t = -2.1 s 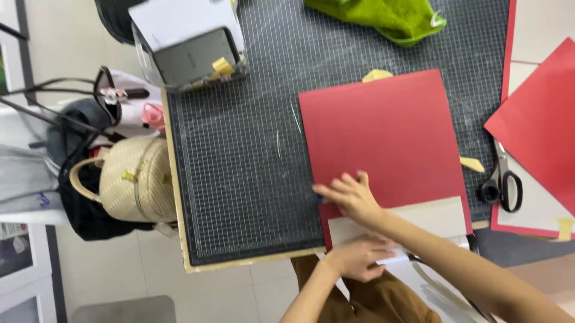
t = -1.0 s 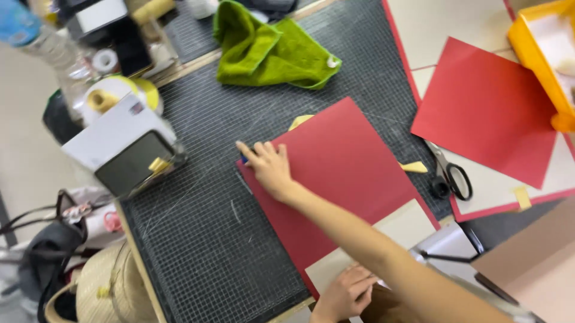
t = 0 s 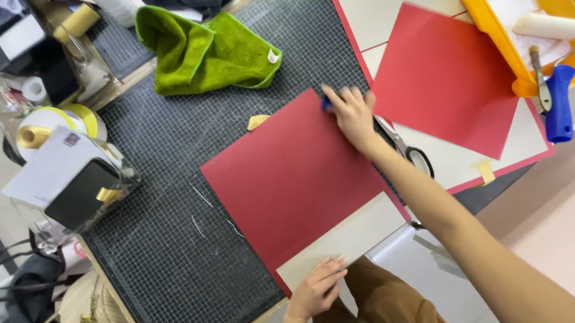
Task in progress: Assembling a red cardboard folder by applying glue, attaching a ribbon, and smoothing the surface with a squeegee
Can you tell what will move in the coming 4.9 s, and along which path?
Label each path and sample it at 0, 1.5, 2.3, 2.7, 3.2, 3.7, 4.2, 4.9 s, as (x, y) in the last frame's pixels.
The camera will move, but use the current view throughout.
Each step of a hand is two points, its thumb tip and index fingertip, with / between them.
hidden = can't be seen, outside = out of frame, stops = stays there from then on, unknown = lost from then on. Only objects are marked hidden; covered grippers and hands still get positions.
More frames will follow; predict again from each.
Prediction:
blue squeegee: (329, 104) (360, 161) (341, 160) (347, 189) (302, 224) hidden hidden (371, 183)
left hand: (338, 281)/(347, 273) (270, 180)/(242, 159) (270, 180)/(242, 159) (270, 180)/(242, 159) (269, 179)/(239, 159) (280, 195)/(240, 158) stops
right hand: (332, 102)/(326, 88) (357, 165)/(351, 151) (346, 162)/(334, 159) (346, 188)/(334, 184) (311, 210)/(287, 219) (260, 248)/(245, 254) (274, 269)/(263, 271) (373, 192)/(358, 191)

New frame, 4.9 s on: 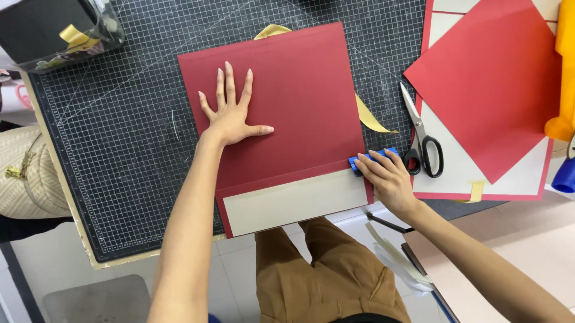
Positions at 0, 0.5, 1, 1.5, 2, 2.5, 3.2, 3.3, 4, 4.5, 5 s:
blue squeegee: (372, 160) (326, 172) (262, 186) (231, 191) (336, 165) (333, 168) (299, 181) (367, 161) (353, 159) (221, 193) (373, 156)
left hand: (274, 133)/(252, 72) (274, 133)/(248, 72) (273, 133)/(247, 73) (272, 132)/(246, 73) (263, 138)/(244, 73) (260, 139)/(247, 72) (262, 138)/(250, 72) stops
right hand: (370, 169)/(356, 162) (329, 180)/(309, 172) (257, 197)/(242, 188) (219, 206)/(210, 209) (326, 173)/(341, 157) (313, 171)/(333, 162) (298, 183)/(311, 170) (354, 164)/(374, 158) (346, 161)/(365, 150) (232, 193)/(232, 175) (366, 157)/(386, 147)

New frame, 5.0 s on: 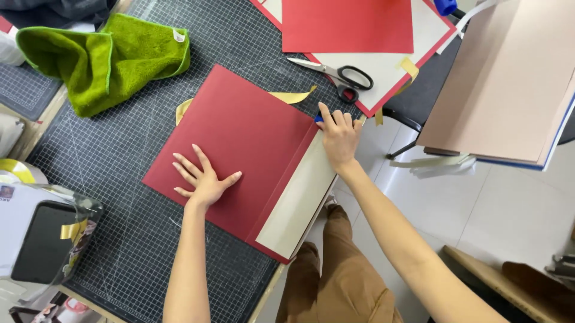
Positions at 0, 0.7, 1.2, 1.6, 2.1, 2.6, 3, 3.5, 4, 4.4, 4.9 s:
blue squeegee: (321, 117) (322, 110) (298, 106) (306, 111) (298, 110) (245, 76) (216, 61) (313, 112) (322, 110) (314, 127) (295, 159)
right hand: (318, 122)/(322, 104) (319, 116)/(309, 98) (297, 108)/(290, 102) (302, 112)/(295, 105) (297, 109)/(293, 105) (242, 78)/(237, 71) (216, 64)/(206, 56) (319, 107)/(308, 120) (329, 116)/(314, 123) (322, 131)/(304, 139) (295, 167)/(285, 172)

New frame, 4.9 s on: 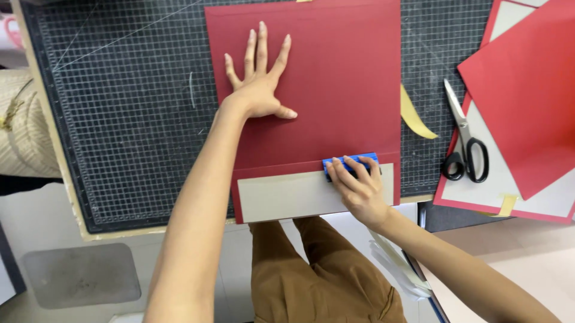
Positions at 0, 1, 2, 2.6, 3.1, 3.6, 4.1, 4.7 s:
blue squeegee: (350, 165) (256, 177) (395, 147) (320, 156) (241, 165) (305, 162) (317, 162) (341, 131)
right hand: (342, 171)/(328, 163) (239, 191)/(230, 185) (405, 146)/(396, 141) (296, 162)/(283, 153) (215, 176)/(212, 185) (321, 176)/(326, 156) (325, 169)/(339, 161) (267, 178)/(267, 152)

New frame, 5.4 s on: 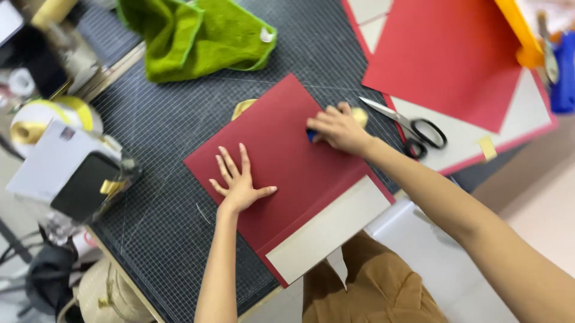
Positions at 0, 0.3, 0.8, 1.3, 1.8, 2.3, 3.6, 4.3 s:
blue squeegee: (314, 135) (281, 83) (291, 140) (273, 199) (205, 209) (257, 163) (286, 200) (367, 130)
left hand: (276, 191)/(242, 144) (278, 191)/(241, 146) (274, 178)/(251, 159) (357, 238)/(370, 228) (353, 236)/(368, 230) (350, 241)/(366, 229) (355, 246)/(362, 245) (332, 225)/(325, 209)
right hand: (311, 141)/(303, 122) (277, 84)/(275, 71) (302, 139)/(286, 131) (277, 184)/(258, 185) (217, 205)/(200, 207) (268, 164)/(252, 153) (293, 201)/(302, 186) (359, 138)/(367, 120)

